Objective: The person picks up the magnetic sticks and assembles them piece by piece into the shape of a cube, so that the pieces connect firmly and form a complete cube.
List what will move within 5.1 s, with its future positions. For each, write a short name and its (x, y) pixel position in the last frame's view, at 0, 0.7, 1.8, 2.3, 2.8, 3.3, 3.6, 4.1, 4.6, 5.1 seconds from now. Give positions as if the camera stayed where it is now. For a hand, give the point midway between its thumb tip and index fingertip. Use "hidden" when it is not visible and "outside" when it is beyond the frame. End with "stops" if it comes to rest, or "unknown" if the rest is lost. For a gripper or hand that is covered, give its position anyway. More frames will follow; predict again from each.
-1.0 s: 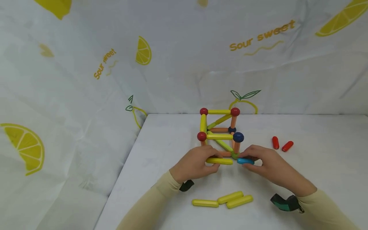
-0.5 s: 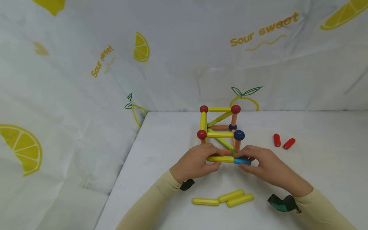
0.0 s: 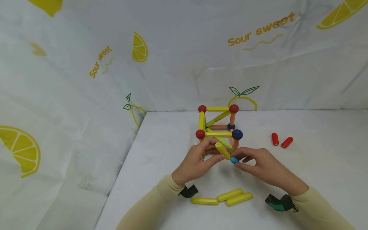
long yellow magnetic stick: (223, 151) (223, 148) (225, 142) (226, 141) (224, 141) (223, 141) (222, 141) (215, 141) hidden hidden
short blue magnetic stick: (235, 160) (221, 158) hidden hidden hidden (210, 146) (208, 148) (204, 141) hidden hidden
left hand: (229, 154) (228, 152) (227, 146) (227, 146) (224, 146) (214, 153) (203, 154) (203, 142) (202, 134) (207, 196)
right hand: (238, 163) (239, 158) (239, 135) (241, 134) (239, 135) (244, 127) (243, 119) (243, 131) (245, 146) (251, 130)

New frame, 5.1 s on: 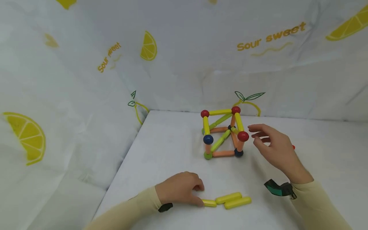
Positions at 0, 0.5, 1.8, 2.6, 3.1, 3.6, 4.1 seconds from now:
long yellow magnetic stick: (205, 203) (217, 171) (222, 137) (219, 136) stops
long yellow magnetic stick: (229, 198) (234, 191) (235, 179) (235, 179) (235, 179) (225, 164) (220, 158)
short red magnetic stick: (293, 148) (293, 148) (293, 148) (291, 150) (289, 151) (262, 160) (242, 162)
left hand: (207, 198) (221, 176) (221, 138) (224, 155) (236, 178) (229, 166) (226, 158)
right hand: (255, 135) (247, 138) (245, 139) (263, 136) (295, 154) (265, 164) (243, 165)

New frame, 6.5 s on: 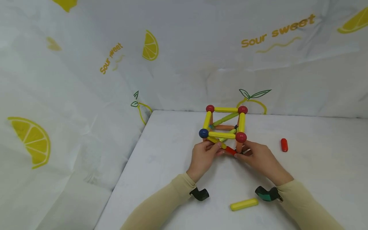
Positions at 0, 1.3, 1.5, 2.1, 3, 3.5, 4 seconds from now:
long yellow magnetic stick: (244, 204) (244, 204) (244, 204) (241, 195) (222, 163) (223, 152) (224, 158)
short red magnetic stick: (284, 145) (284, 145) (284, 145) (283, 145) (246, 165) (243, 167) (247, 164)
left hand: (227, 144) (210, 137) (224, 158) (245, 197) (230, 164) (230, 156) (231, 162)
right hand: (242, 155) (255, 137) (271, 139) (290, 146) (252, 168) (250, 169) (252, 166)

